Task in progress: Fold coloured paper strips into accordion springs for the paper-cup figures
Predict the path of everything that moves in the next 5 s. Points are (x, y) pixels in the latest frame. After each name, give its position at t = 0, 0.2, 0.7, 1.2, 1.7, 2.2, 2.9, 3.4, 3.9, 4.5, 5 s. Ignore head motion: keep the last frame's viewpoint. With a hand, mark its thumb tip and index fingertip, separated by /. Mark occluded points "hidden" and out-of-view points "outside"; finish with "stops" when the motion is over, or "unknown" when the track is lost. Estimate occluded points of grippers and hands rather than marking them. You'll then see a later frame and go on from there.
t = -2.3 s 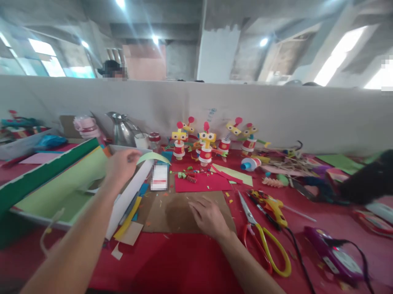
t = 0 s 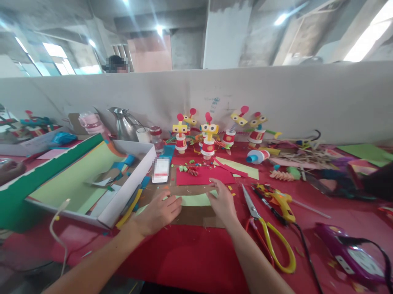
light green paper strip: (186, 200) (186, 196) (182, 193) (180, 193) (183, 202) (185, 202) (191, 201) (192, 201) (193, 201) (192, 201) (193, 204)
left hand: (176, 209)/(180, 208) (161, 205)/(174, 201) (142, 203)/(150, 197) (144, 202)/(149, 196) (150, 205)/(158, 203) (163, 209)/(168, 204) (185, 208)/(190, 209) (187, 208)/(189, 211) stops
right hand: (210, 192)/(209, 180) (218, 189)/(214, 180) (218, 186)/(214, 181) (215, 189)/(210, 185) (186, 211)/(186, 201) (188, 209)/(188, 212) (198, 207)/(195, 212) (200, 209)/(195, 212) (200, 208)/(196, 213) (201, 209)/(197, 212) (236, 188)/(235, 182)

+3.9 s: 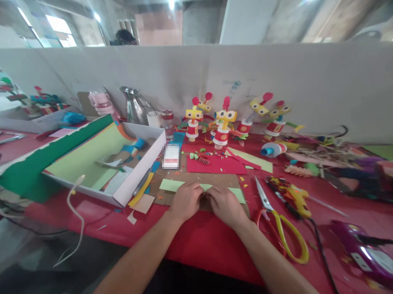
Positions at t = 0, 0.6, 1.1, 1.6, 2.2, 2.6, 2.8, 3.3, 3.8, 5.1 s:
left hand: (199, 194)/(202, 198) (199, 193)/(202, 198) (201, 193)/(203, 198) (201, 195)/(203, 197) (200, 194)/(202, 198) (198, 193)/(199, 196) (189, 190)/(189, 194) (174, 186)/(169, 189) (173, 184)/(168, 189) (206, 213)/(209, 194)
right hand: (211, 195)/(207, 199) (213, 196)/(208, 198) (258, 178)/(256, 171) (214, 195)/(210, 199) (215, 197)/(211, 200) (213, 196)/(213, 198) (219, 198)/(218, 200) (235, 200)/(236, 204) (237, 199)/(237, 202) (213, 213)/(213, 196)

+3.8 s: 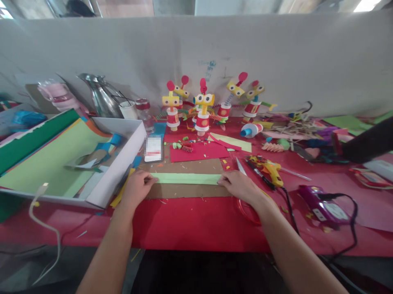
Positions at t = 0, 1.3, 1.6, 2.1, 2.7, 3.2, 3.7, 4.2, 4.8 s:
left hand: (157, 178)/(152, 183) (191, 200)/(193, 181) (191, 201)/(191, 181) (184, 199)/(182, 179) (174, 191)/(155, 175) (202, 182)/(199, 181) (193, 181)/(197, 182) (178, 194)/(181, 177) (178, 197)/(182, 180)
right hand: (220, 182)/(221, 184) (198, 199)/(197, 183) (199, 199)/(198, 182) (199, 201)/(206, 181) (208, 195)/(213, 181) (223, 185)/(220, 182) (223, 180)/(224, 178) (207, 193)/(203, 184) (208, 193)/(205, 183)

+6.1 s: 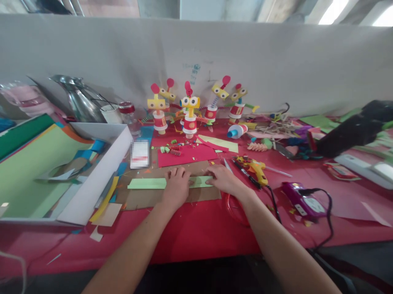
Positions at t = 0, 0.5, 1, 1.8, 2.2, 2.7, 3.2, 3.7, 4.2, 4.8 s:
left hand: (189, 182)/(190, 177) (188, 179)/(193, 178) (190, 183)/(192, 185) (189, 184)/(196, 182) (190, 185)/(197, 182) (183, 183)/(184, 188) (175, 184)/(179, 183) (163, 184)/(171, 182) (148, 184)/(155, 184) (136, 185)/(144, 182)
right hand: (207, 181)/(203, 176) (208, 180)/(204, 181) (214, 183)/(205, 185) (213, 185)/(205, 182) (221, 184)/(211, 177) (192, 196)/(189, 181) stops

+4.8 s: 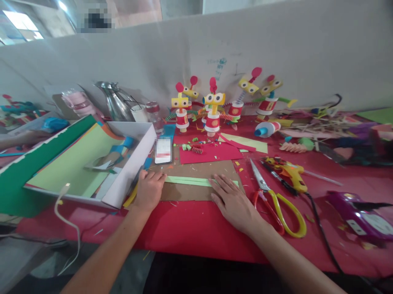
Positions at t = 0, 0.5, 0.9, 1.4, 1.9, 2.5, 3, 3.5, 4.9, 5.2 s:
light green paper strip: (193, 181) (194, 182) (195, 181) (198, 182) (195, 182) (198, 183) (188, 168) (197, 149) (176, 149) (177, 145)
left hand: (161, 178)/(168, 177) (158, 179)/(162, 175) (182, 189)/(185, 170) (203, 197)/(200, 180) (175, 188)/(173, 176) (202, 182)/(203, 181) (196, 170)/(203, 168) (208, 157)/(208, 161) (197, 153)/(195, 152) (200, 155)/(196, 153)
right hand: (214, 195)/(209, 180) (213, 195)/(209, 180) (214, 195)/(209, 181) (213, 195)/(208, 180) (213, 196)/(209, 181) (215, 193)/(209, 181) (213, 174)/(212, 176) (211, 165)/(210, 167) (211, 165)/(205, 159) (214, 164)/(207, 162)

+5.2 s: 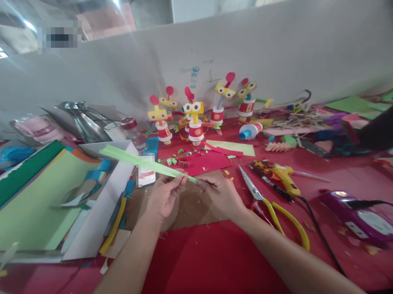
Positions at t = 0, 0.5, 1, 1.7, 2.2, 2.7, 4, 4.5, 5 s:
light green paper strip: (156, 167) (155, 170) (160, 172) (169, 177) (175, 180) (174, 176) (177, 181) (177, 183) (176, 186)
left hand: (184, 176)/(179, 173) (178, 173)/(174, 175) (186, 177)/(183, 177) (173, 173)/(171, 176) (164, 169)/(162, 172) (160, 172)/(159, 166) (175, 178)/(175, 173) (172, 174)/(171, 174) (149, 167)/(149, 170)
right hand: (200, 182)/(193, 181) (198, 186)/(196, 192) (191, 188)/(190, 191) (188, 186)/(190, 196) (190, 186)/(192, 196) (197, 183)/(189, 178) (186, 188)/(184, 195) (186, 186)/(187, 196) (187, 190)/(187, 197)

